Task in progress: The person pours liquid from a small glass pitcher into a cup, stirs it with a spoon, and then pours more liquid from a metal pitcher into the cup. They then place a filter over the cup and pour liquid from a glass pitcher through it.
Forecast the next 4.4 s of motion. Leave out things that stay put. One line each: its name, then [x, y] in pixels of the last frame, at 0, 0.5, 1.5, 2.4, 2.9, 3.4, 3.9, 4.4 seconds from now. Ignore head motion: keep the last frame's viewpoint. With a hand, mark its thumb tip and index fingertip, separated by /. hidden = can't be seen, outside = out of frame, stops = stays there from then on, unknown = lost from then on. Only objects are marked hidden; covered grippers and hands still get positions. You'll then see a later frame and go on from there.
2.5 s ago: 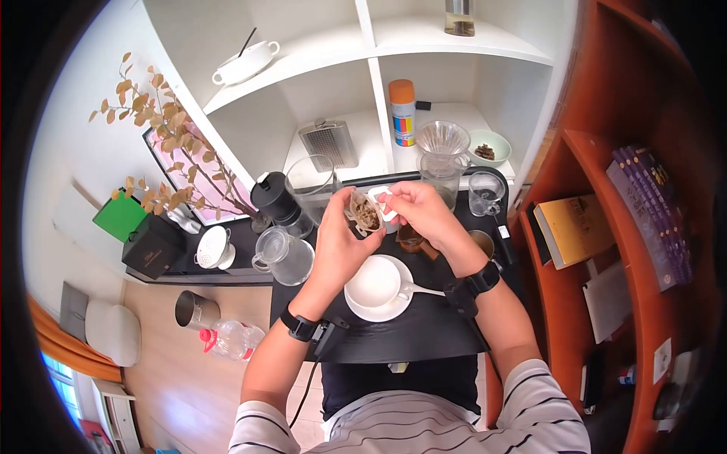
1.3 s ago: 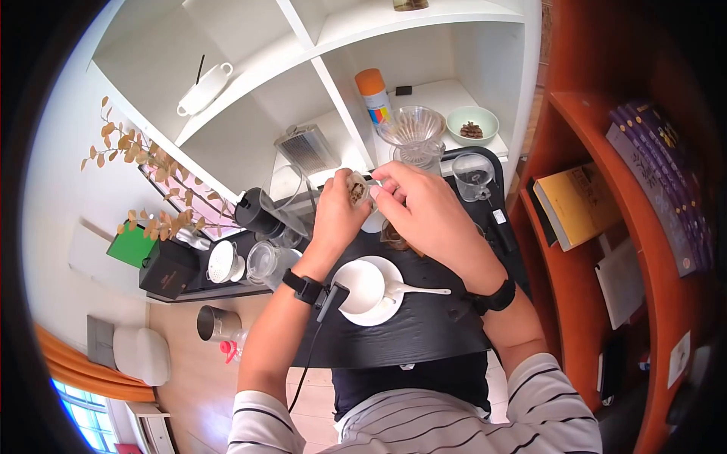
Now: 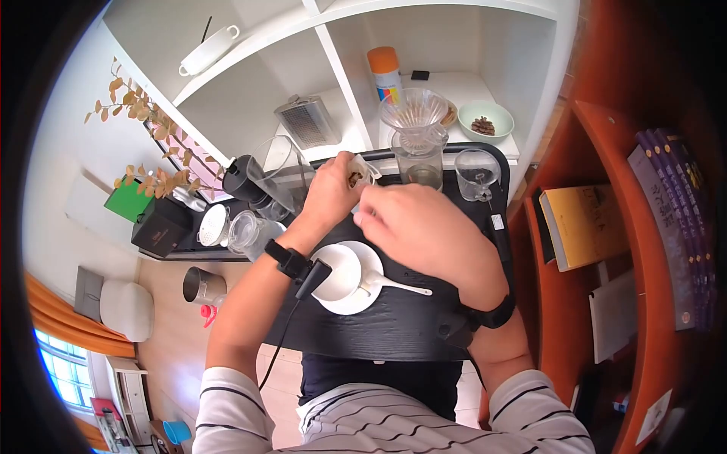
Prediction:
right hand: [366, 214]/[382, 213] [382, 202]/[392, 205] [377, 203]/[384, 205] [346, 209]/[351, 200] [340, 204]/[343, 200] [338, 206]/[340, 207] [341, 223]/[355, 227] [340, 247]/[361, 250]

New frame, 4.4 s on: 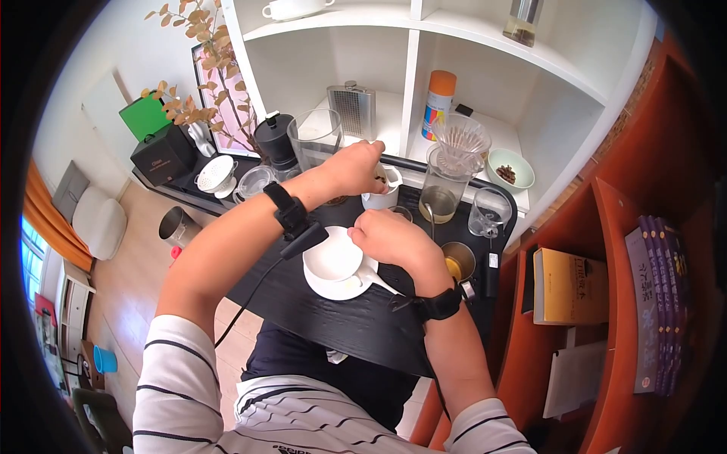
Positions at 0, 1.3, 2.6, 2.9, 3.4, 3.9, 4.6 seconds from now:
left hand: [381, 192]/[378, 150] [383, 157]/[381, 140] [383, 197]/[366, 159] [386, 195]/[372, 160] [384, 194]/[373, 160] [392, 178]/[404, 154] [383, 210]/[391, 195]
right hand: [351, 231]/[367, 242] [372, 222]/[386, 231] [399, 204]/[410, 218] [388, 211]/[401, 223] [384, 214]/[399, 227] [362, 236]/[382, 246] [341, 262]/[363, 269]

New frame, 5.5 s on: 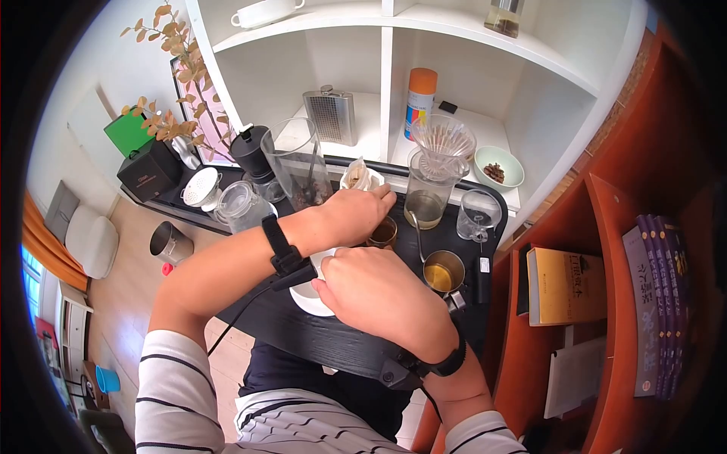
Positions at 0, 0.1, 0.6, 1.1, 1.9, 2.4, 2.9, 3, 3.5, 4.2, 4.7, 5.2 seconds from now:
left hand: [365, 222]/[386, 197] [366, 221]/[385, 196] [340, 184]/[359, 169] [352, 193]/[364, 176] [355, 196]/[361, 152] [363, 194]/[362, 148] [366, 193]/[362, 149] [366, 193]/[362, 149] [359, 200]/[364, 148] [257, 281]/[246, 287] [278, 297]/[266, 307] [279, 299]/[269, 308]
right hand: [319, 284]/[344, 287] [320, 284]/[344, 286] [321, 283]/[346, 287] [320, 282]/[345, 286] [320, 282]/[345, 285] [320, 282]/[345, 286] [320, 282]/[345, 285] [320, 282]/[345, 285] [322, 282]/[347, 285] [322, 280]/[342, 279] [381, 331]/[395, 343] [388, 332]/[398, 348]

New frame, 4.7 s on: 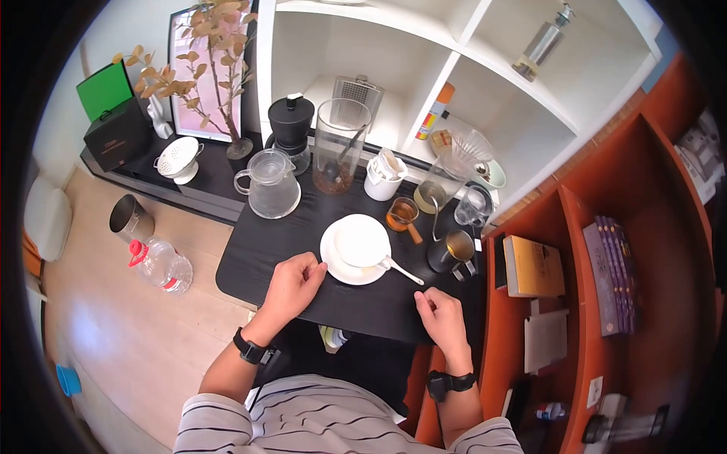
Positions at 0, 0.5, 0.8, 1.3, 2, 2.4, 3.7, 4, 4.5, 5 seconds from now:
left hand: [324, 266]/[309, 277] [322, 269]/[307, 280] [321, 269]/[305, 281] [322, 270]/[308, 281] [325, 270]/[311, 282] [327, 269]/[314, 283] [324, 266]/[320, 272] [336, 289]/[331, 291] [374, 324]/[394, 315] [372, 321]/[383, 311]
right hand: [418, 293]/[427, 304] [418, 296]/[426, 309] [419, 296]/[426, 309] [419, 299]/[425, 309] [422, 300]/[428, 311] [426, 300]/[430, 310] [440, 297]/[428, 308] [419, 308]/[415, 304] [377, 320]/[379, 317] [373, 327]/[369, 320]

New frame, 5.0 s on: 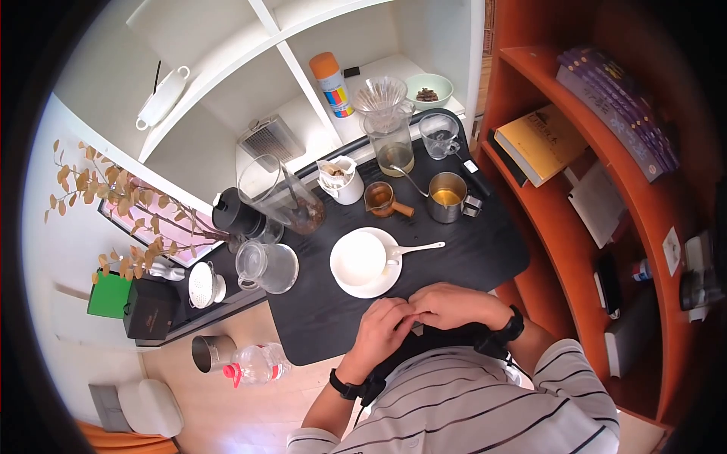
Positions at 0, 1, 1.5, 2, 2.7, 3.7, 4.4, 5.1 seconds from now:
left hand: [414, 317]/[414, 307] [417, 308]/[412, 297] [414, 304]/[409, 294] [378, 308]/[371, 310] [327, 280]/[326, 280] stops
right hand: [420, 319]/[413, 316] [416, 320]/[410, 313] [413, 318]/[414, 311] [425, 301]/[424, 301] [458, 241]/[471, 254] [411, 236]/[418, 219] [396, 208]/[398, 222] [400, 213]/[401, 228]

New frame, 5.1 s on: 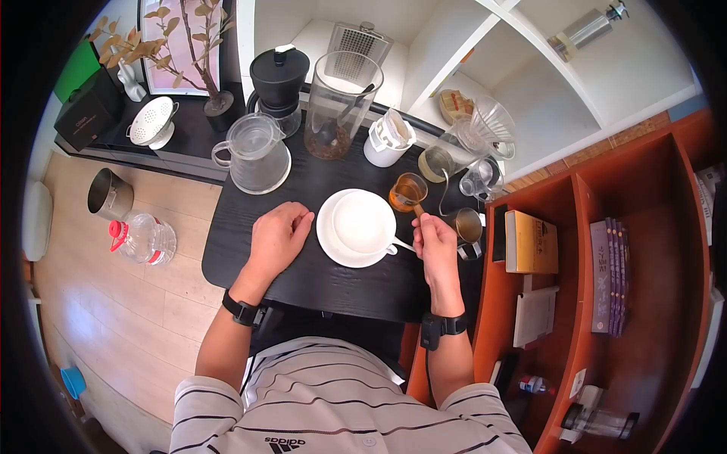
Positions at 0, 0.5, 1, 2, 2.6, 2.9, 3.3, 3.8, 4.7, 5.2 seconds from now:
small glass pitcher with wooden handle: [409, 192] [418, 196] [411, 198] [409, 215] [384, 207] [380, 200] [387, 183] [402, 183] [403, 213] [385, 187]
right hand: [424, 213]/[412, 224] [434, 222]/[424, 232] [428, 228]/[421, 234] [429, 246]/[425, 247] [406, 240]/[407, 236] [399, 234]/[403, 230] [404, 217]/[407, 213] [416, 216]/[422, 213] [416, 247]/[424, 239] [401, 224]/[408, 214]

